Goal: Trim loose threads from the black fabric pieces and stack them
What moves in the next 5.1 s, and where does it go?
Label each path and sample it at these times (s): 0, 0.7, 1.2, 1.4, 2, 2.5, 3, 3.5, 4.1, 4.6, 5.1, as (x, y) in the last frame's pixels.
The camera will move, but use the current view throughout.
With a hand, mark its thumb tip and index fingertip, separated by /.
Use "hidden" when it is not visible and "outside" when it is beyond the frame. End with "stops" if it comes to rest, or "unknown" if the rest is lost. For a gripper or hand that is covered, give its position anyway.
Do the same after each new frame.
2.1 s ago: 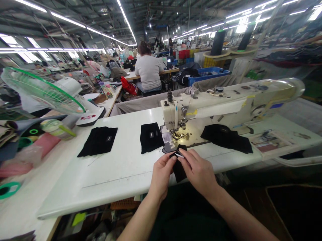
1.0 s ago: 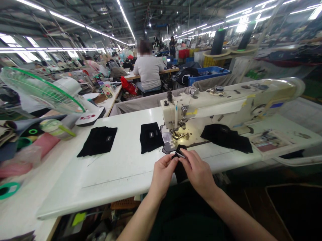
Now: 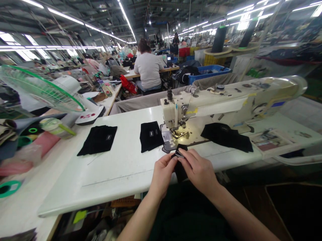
small metal thread snips: (179, 156) (180, 156) (179, 156) (180, 156) (179, 156) (189, 151) (183, 156) stops
right hand: (181, 158)/(178, 149) (183, 158)/(179, 150) (181, 159)/(178, 150) (182, 158)/(179, 149) (182, 158)/(178, 150) (188, 153)/(185, 145) (183, 158)/(179, 149) (183, 159)/(179, 150) (184, 157)/(180, 148) stops

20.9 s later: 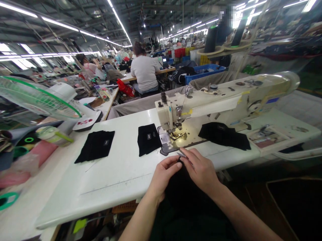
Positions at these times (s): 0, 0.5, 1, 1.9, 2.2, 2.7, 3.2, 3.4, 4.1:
small metal thread snips: (182, 155) (181, 157) (181, 157) (181, 156) (180, 156) (181, 157) (180, 158) (187, 151) (199, 150)
left hand: (182, 164)/(182, 157) (176, 159)/(177, 155) (179, 160)/(179, 157) (178, 158)/(178, 155) (179, 159)/(179, 156) (180, 159)/(180, 156) (181, 160)/(182, 157) (181, 160)/(181, 157) (184, 165)/(183, 165)
right hand: (183, 158)/(180, 148) (184, 161)/(180, 151) (184, 160)/(180, 151) (184, 160)/(180, 151) (184, 160)/(179, 151) (184, 161)/(180, 150) (183, 161)/(178, 154) (187, 157)/(184, 148) (197, 152)/(196, 152)

